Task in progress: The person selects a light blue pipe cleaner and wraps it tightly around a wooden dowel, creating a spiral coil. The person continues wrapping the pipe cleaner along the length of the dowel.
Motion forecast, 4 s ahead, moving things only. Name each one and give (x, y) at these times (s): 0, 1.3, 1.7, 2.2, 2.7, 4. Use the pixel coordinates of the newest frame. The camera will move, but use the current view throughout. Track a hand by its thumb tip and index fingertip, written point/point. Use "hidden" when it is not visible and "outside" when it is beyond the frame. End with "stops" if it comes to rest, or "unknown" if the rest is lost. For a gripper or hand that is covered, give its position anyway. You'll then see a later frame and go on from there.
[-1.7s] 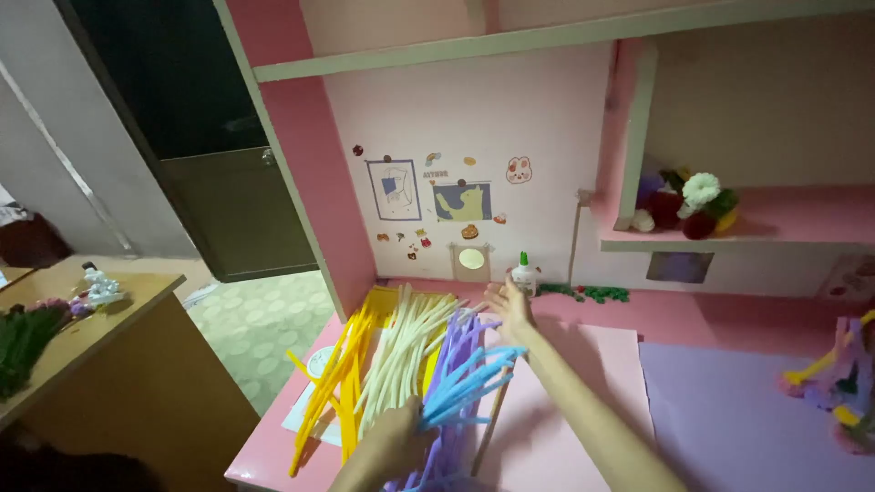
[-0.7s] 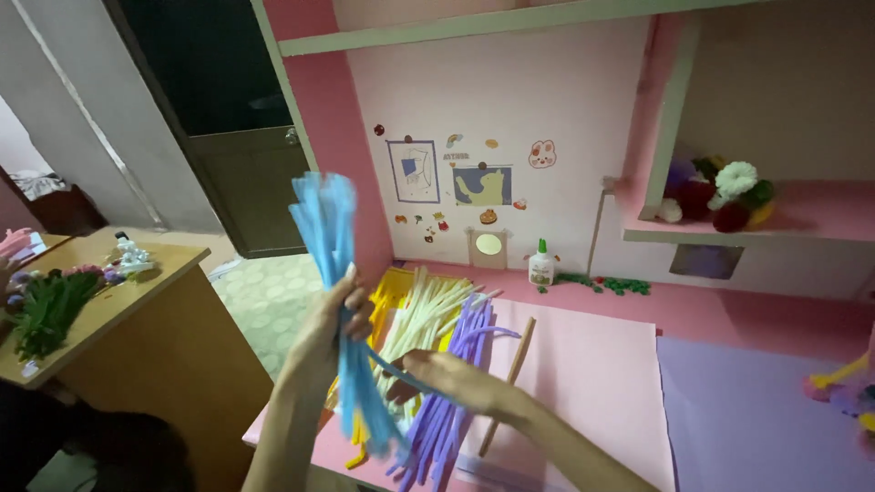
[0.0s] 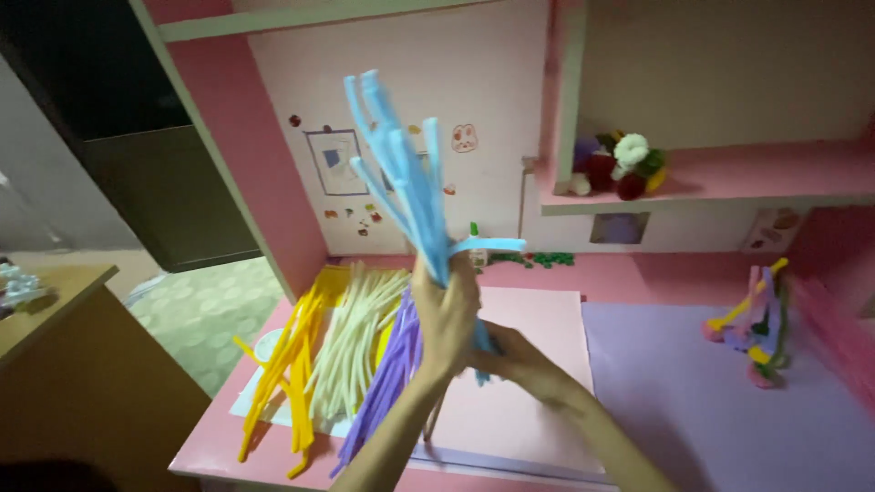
bundle of light blue pipe cleaners: (432, 239) (491, 272) (480, 363) (436, 367) (453, 380) (453, 378)
wooden dowel: (435, 413) (435, 413) (435, 413) (490, 383) (527, 362) (538, 346)
left hand: (459, 260)/(457, 275) (506, 230)/(498, 276) (496, 300)/(497, 313) (459, 303)/(457, 310) (456, 302)/(445, 290) (441, 349)/(428, 353)
right hand: (458, 356)/(458, 355) (513, 355)/(543, 390) (459, 411)/(470, 425) (437, 376)/(471, 400) (527, 370)/(529, 360) (453, 337)/(459, 347)

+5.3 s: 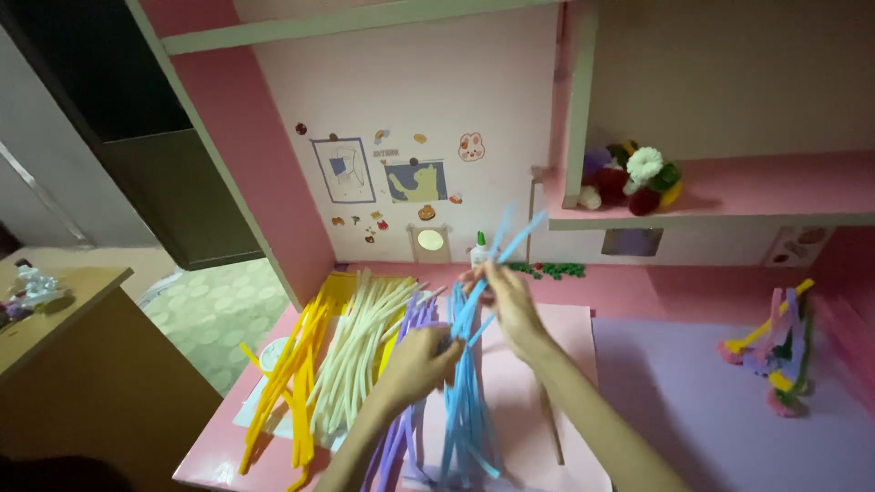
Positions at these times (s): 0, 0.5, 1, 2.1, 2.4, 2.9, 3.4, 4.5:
bundle of light blue pipe cleaners: (465, 390) (483, 341) stops
light blue pipe cleaner: (489, 280) (550, 267) (571, 224) (575, 197) (579, 199) (575, 209) (575, 209) (625, 246)
light blue pipe cleaner: (485, 276) (545, 258) (533, 218) (561, 199) (542, 213) (527, 219) (468, 259) (480, 237)
left hand: (461, 341)/(448, 363) (486, 258)/(494, 263) (507, 175)/(527, 177) (553, 205)/(568, 193) (571, 197)/(571, 206) (563, 202)/(559, 216) (566, 208)/(557, 208) (573, 201)/(575, 209)
right hand: (486, 265)/(469, 281) (536, 227)/(517, 241) (565, 233)/(545, 244) (573, 208)/(564, 223) (568, 203)/(575, 233) (572, 218)/(568, 222) (572, 212)/(562, 217) (588, 217)/(590, 234)

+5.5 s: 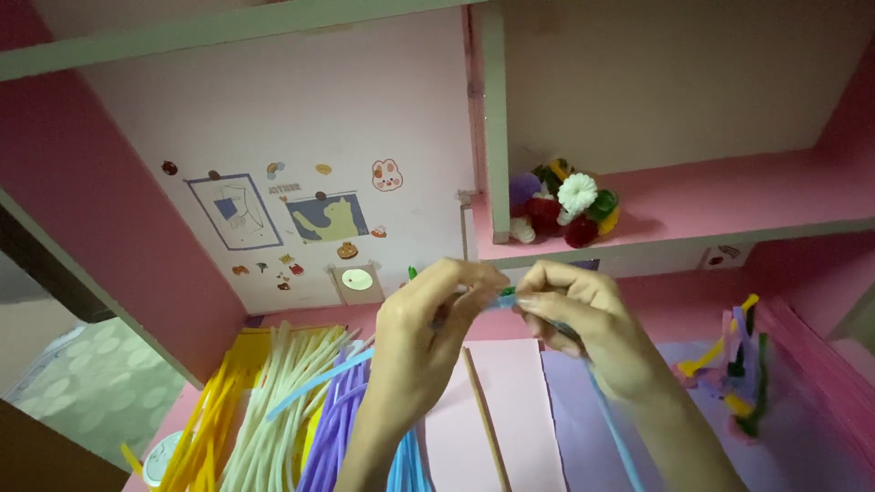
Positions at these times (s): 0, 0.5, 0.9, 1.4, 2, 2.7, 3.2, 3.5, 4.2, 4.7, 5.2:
light blue pipe cleaner: (591, 372) (561, 315) (661, 334) (662, 343) (687, 317) (659, 342) (604, 354) (576, 360) (593, 338) (589, 340) (538, 364)
light blue pipe cleaner: (366, 355) (354, 400) (435, 396) (367, 365) (370, 364) (426, 419) (340, 371) (421, 360) (348, 400) (332, 369) (290, 342)
left hand: (490, 289)/(502, 290) (488, 287)/(487, 309) (488, 304)/(484, 329) (495, 292)/(488, 304) (496, 297)/(501, 308) (485, 322)/(472, 353) (505, 322)/(496, 331) (497, 341)/(488, 366) (523, 319)/(512, 318) (477, 303)/(502, 311) (463, 336)/(469, 341)
right hand: (524, 300)/(525, 315) (500, 302)/(504, 317) (527, 295)/(498, 303) (517, 289)/(518, 289) (529, 289)/(531, 307) (512, 329)/(514, 351) (525, 323)/(528, 346) (508, 347)/(518, 372) (540, 314)/(549, 342) (530, 316)/(539, 335) (486, 350)/(501, 369)

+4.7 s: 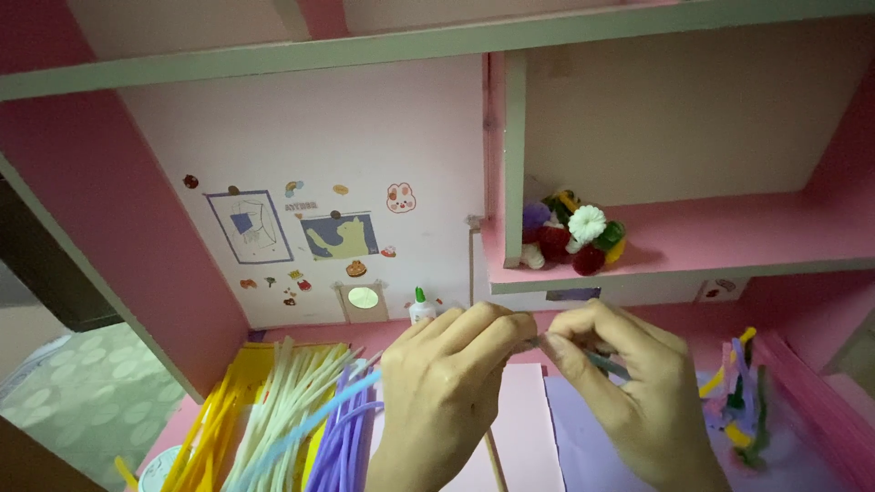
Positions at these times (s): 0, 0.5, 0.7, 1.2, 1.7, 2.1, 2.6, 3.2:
wooden dowel: (494, 454) (494, 454) (494, 454) (494, 454) (494, 454) (494, 454) (489, 444) (511, 416)
light blue pipe cleaner: (608, 365) (559, 386) (537, 405) (567, 387) (561, 408) (565, 389) (574, 349) (621, 416)
light blue pipe cleaner: (366, 384) (324, 356) (294, 353) (373, 363) hidden hidden hidden hidden
left hand: (505, 325)/(528, 334) (488, 357)/(494, 362) (467, 355)/(472, 366) (341, 369)/(351, 354) (419, 338)/(425, 334) (537, 366)/(536, 374) (474, 404)/(468, 423) (511, 394)/(508, 416)
right hand: (552, 340)/(560, 359) (510, 372)/(523, 390) (497, 379)/(508, 393) (653, 387)/(666, 414) unknown

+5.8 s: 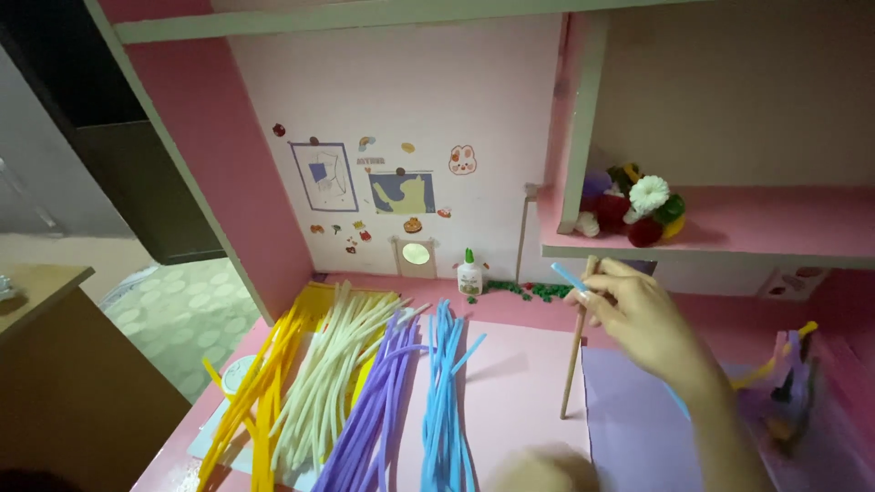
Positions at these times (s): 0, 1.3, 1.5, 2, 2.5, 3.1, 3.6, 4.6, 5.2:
wooden dowel: (577, 338) (507, 425) (542, 419) (553, 413) (553, 407) (550, 405) (557, 380) (577, 359) (426, 264)
light blue pipe cleaner: (656, 369) (537, 434) (538, 426) (568, 434) (565, 414) (550, 398) (570, 394) (595, 366) (569, 307)
bent light blue pipe cleaner: hidden (419, 356) (456, 345) (484, 347) (500, 362) (457, 396) (451, 376) (438, 324) (438, 324)
left hand: (479, 491)/(497, 463) (419, 367)/(427, 355) (454, 386)/(467, 371) (471, 391)/(475, 383) (496, 447)/(487, 485) (444, 457)/outside unknown
right hand: (582, 292)/(573, 310) (496, 348)/(481, 355) (485, 332)/(465, 340) (486, 317)/(479, 326) (495, 306)/(498, 314) (477, 327)/(466, 330) (506, 304)/(484, 319) (540, 301)/(565, 335) (545, 302)/(543, 338)

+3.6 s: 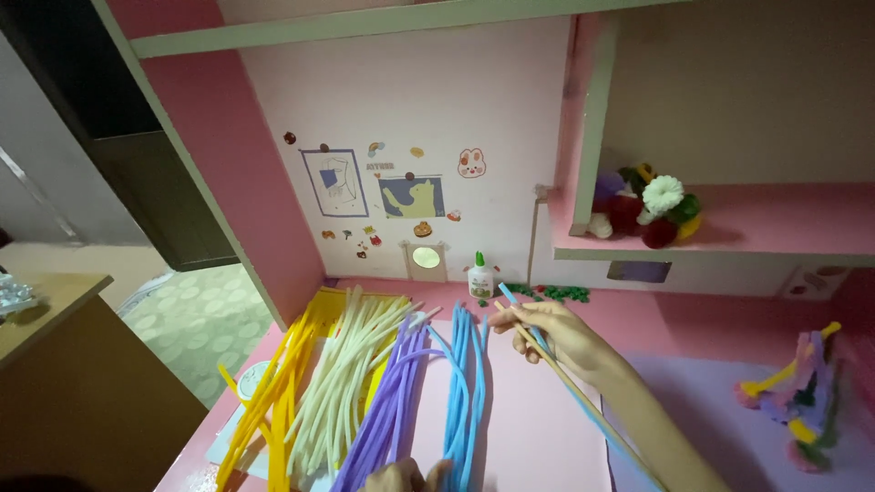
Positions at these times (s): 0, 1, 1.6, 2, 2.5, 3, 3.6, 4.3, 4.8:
wooden dowel: (567, 383) (584, 361) (431, 269) (544, 287) (577, 261) (571, 254) (576, 289) (649, 392) (638, 363)
light blue pipe cleaner: (581, 396) (605, 369) (578, 309) (574, 300) (604, 291) (645, 348) (684, 367) (814, 424) (734, 357)
bent light blue pipe cleaner: (461, 379) (446, 327) stops
right hand: (515, 306)/(492, 321) (548, 304)/(574, 338) (554, 304)/(553, 340) (568, 295)/(595, 340) (597, 280)/(564, 303) (594, 269)/(572, 298) (612, 316)/(610, 347) (671, 390)/(698, 412) (700, 350)/(711, 377)

